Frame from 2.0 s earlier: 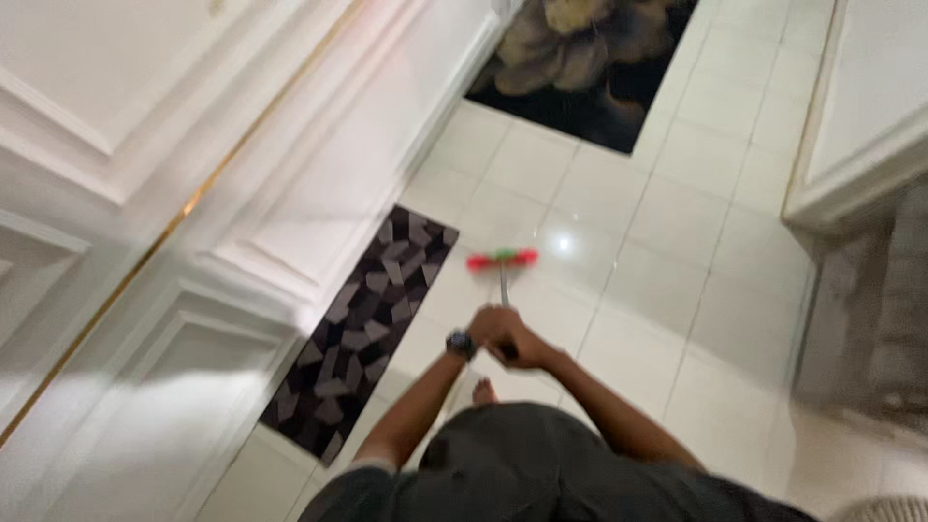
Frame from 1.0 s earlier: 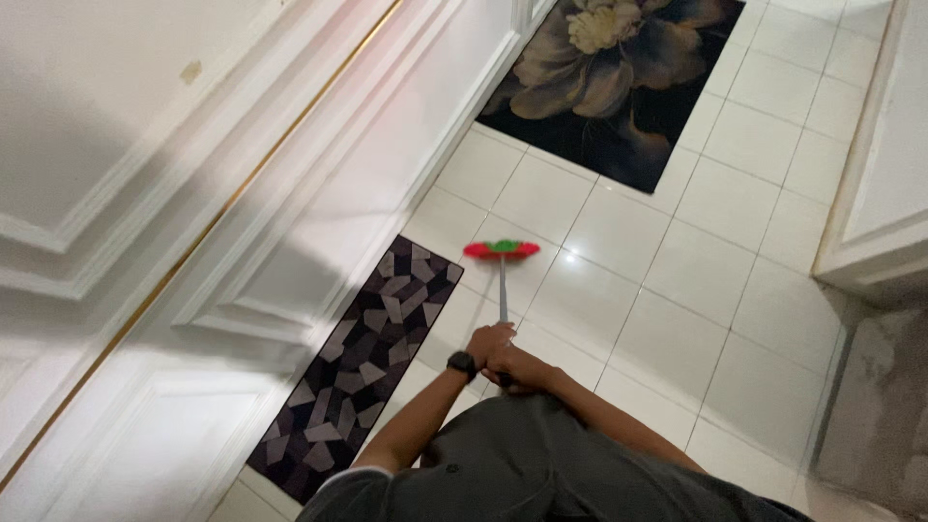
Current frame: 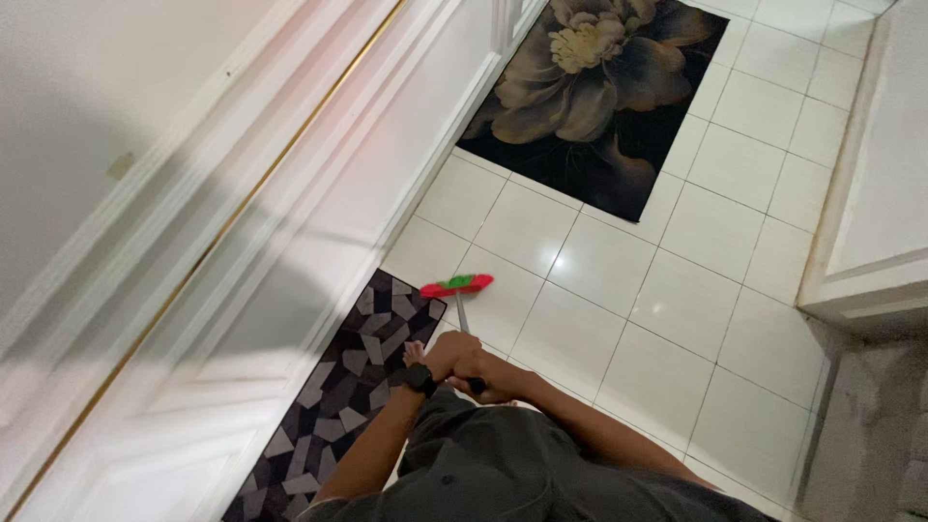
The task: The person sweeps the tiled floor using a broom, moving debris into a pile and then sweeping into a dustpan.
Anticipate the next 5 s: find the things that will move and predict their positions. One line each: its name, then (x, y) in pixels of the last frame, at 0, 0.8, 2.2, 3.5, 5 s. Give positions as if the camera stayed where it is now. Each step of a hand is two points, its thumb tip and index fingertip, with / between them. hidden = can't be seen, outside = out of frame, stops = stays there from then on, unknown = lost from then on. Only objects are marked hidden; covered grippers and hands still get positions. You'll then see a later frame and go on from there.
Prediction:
red and green broom with grey handle: (461, 313) (415, 246) (592, 257) (732, 185) (835, 127)
left hand: (472, 358)/(465, 353) (424, 284)/(425, 281) (559, 296)/(569, 294) (708, 228)/(713, 225) (815, 187)/(817, 174)
right hand: (453, 386)/(470, 386) (376, 296)/(389, 306) (519, 285)/(529, 300) (688, 202)/(693, 206) (819, 171)/(812, 172)

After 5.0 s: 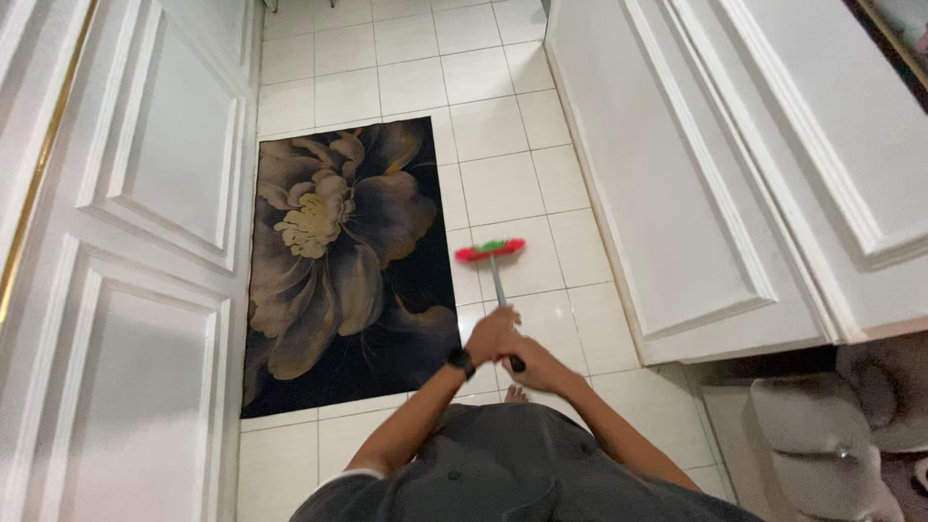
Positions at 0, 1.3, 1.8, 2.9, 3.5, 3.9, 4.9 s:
red and green broom with grey handle: (497, 283) (484, 133) (472, 87) (511, 52) outside (494, 2) outside
left hand: (524, 340)/(518, 322) (503, 178)/(499, 175) (492, 133)/(494, 123) (543, 98)/(534, 102) (503, 26)/(495, 30) (514, 31)/(508, 33) outside
right hand: (504, 361)/(499, 362) (489, 191)/(492, 189) (480, 159)/(480, 159) (539, 74)/(539, 73) (486, 7)/(488, 7) (505, 29)/(508, 29) outside

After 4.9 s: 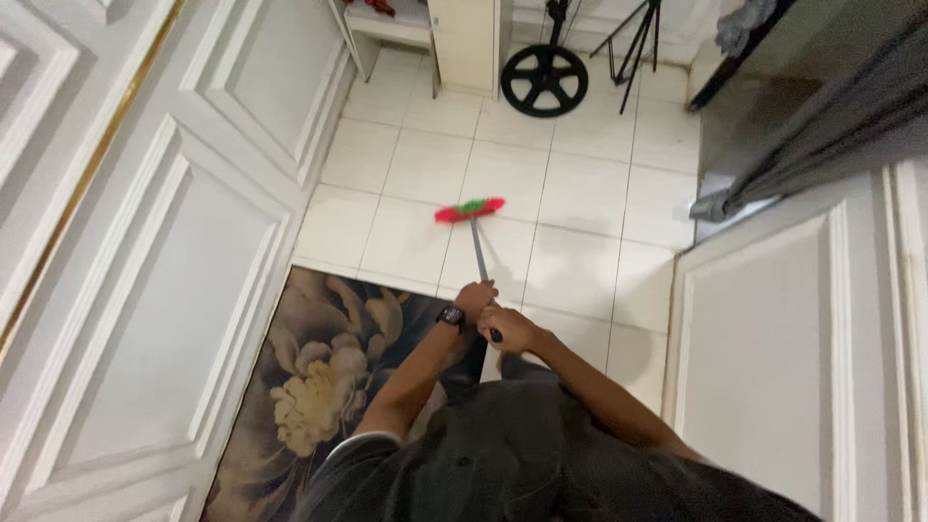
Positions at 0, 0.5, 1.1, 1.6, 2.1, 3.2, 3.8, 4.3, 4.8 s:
red and green broom with grey handle: (478, 251) (477, 198) (477, 148) (482, 108) (461, 18) outside outside outside outside
left hand: (497, 313)/(493, 299) (505, 240)/(500, 231) (513, 194)/(507, 189) (520, 148)/(513, 140) (497, 71)/(485, 58) outside outside (528, 14)/(521, 4) (531, 62)/(526, 40)
right hand: (485, 335)/(485, 335) (493, 273)/(493, 268) (515, 218)/(518, 212) (517, 146)/(513, 148) (493, 59)/(490, 66) outside outside outside/(574, 5) outside

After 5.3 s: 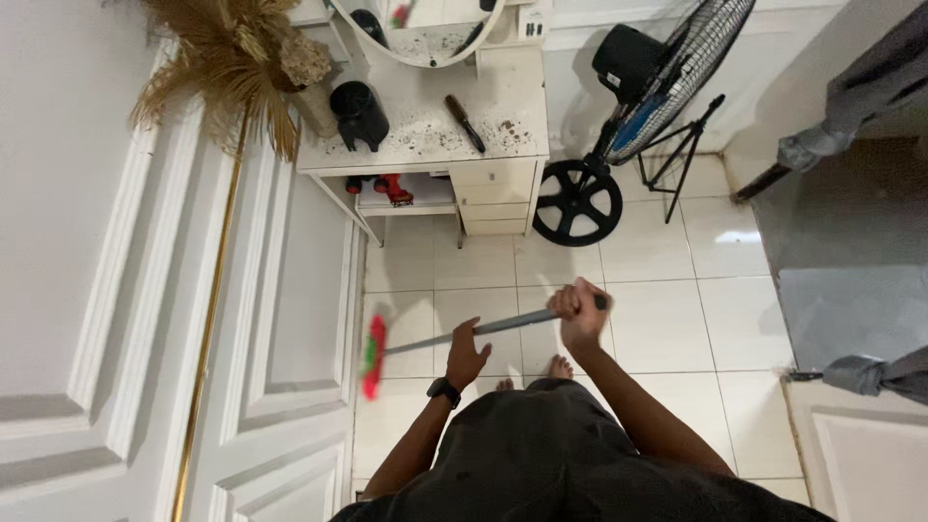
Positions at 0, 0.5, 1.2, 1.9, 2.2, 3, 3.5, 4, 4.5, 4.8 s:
red and green broom with grey handle: (457, 335) (470, 349) (662, 364) (437, 413) (476, 448) (505, 460) (637, 464) (416, 457) (342, 498) (386, 510)
left hand: (491, 345)/(478, 317) (513, 353)/(514, 349) (541, 408)/(539, 365) (489, 394)/(485, 390) (517, 442)/(517, 438) (500, 475)/(500, 442) (478, 484)/(470, 437) (468, 424)/(461, 421) (402, 471)/(400, 473) (436, 499)/(438, 493)
right hand: (582, 282)/(577, 311) (487, 334)/(491, 351) (555, 331)/(555, 328) (565, 358)/(561, 379) (540, 428)/(544, 450) (415, 474)/(424, 478) (527, 414)/(535, 418) (471, 431)/(469, 458) (421, 471)/(427, 483) (443, 520)/outside

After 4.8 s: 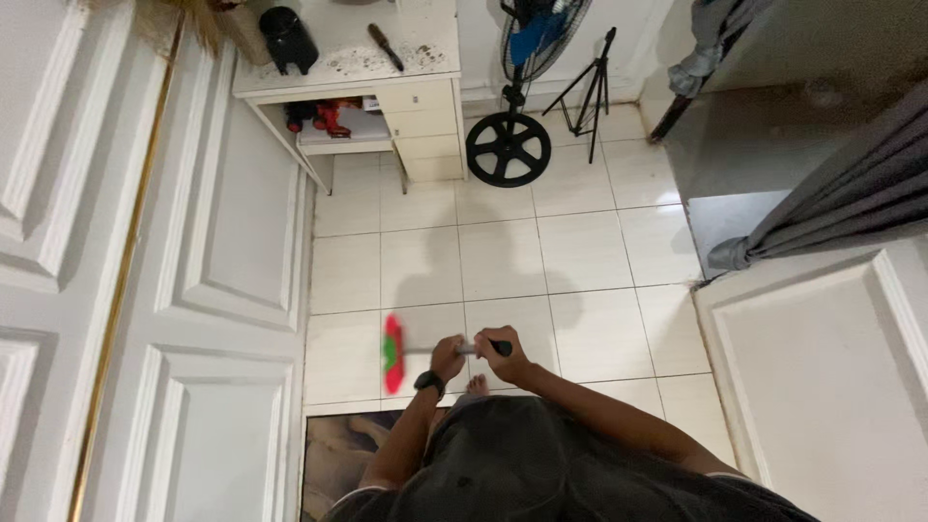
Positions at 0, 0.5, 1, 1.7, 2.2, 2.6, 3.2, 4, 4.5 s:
red and green broom with grey handle: (420, 349) (563, 345) (633, 392) (419, 441) (368, 449) (414, 461) (533, 466) outside (378, 500)
left hand: (465, 347)/(466, 342) (551, 338)/(570, 348) (586, 400)/(590, 393) (468, 408)/(465, 407) (430, 446)/(421, 424) (473, 444)/(478, 429) (571, 459)/(574, 454) (584, 482)/(580, 467) (415, 483)/(406, 469)
right hand: (479, 336)/(484, 352) (525, 353)/(529, 369) (525, 380)/(543, 394) (495, 409)/(507, 435) (446, 449)/(447, 451) (482, 459)/(496, 467) (573, 494)/(587, 514) (547, 515)/outside outside

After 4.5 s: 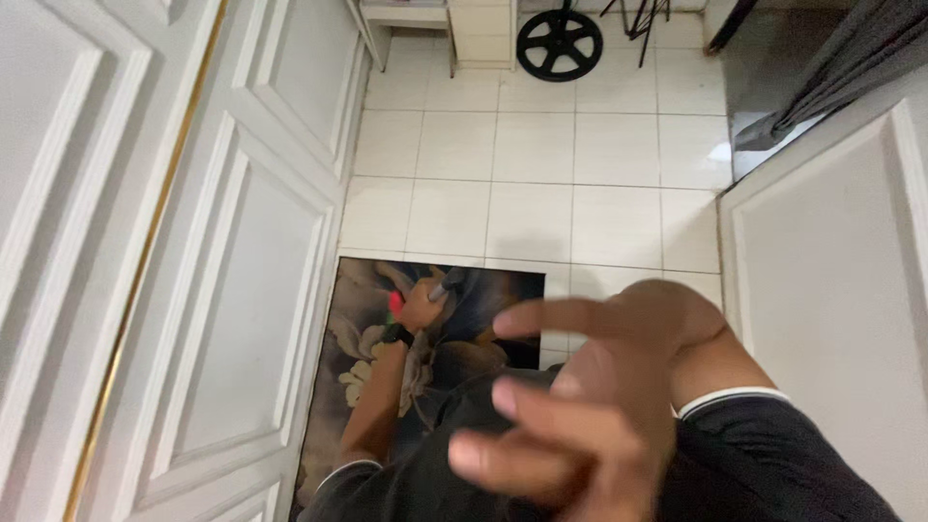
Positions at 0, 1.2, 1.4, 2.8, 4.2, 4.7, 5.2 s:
red and green broom with grey handle: (412, 300) (379, 314) (439, 297) (420, 272) (495, 318) (592, 403) (464, 368)
left hand: (447, 291)/(439, 281) (438, 296)/(438, 292) (487, 291)/(489, 289) (459, 260)/(458, 250) (521, 333)/(522, 325) (574, 385)/(580, 384) (496, 325)/(496, 324)
right hand: (508, 473)/(495, 475) (446, 292)/(458, 309) (502, 275)/(515, 290) (420, 230)/(433, 256) (495, 335)/(508, 351) (499, 372)/(505, 377) (429, 318)/(459, 344)

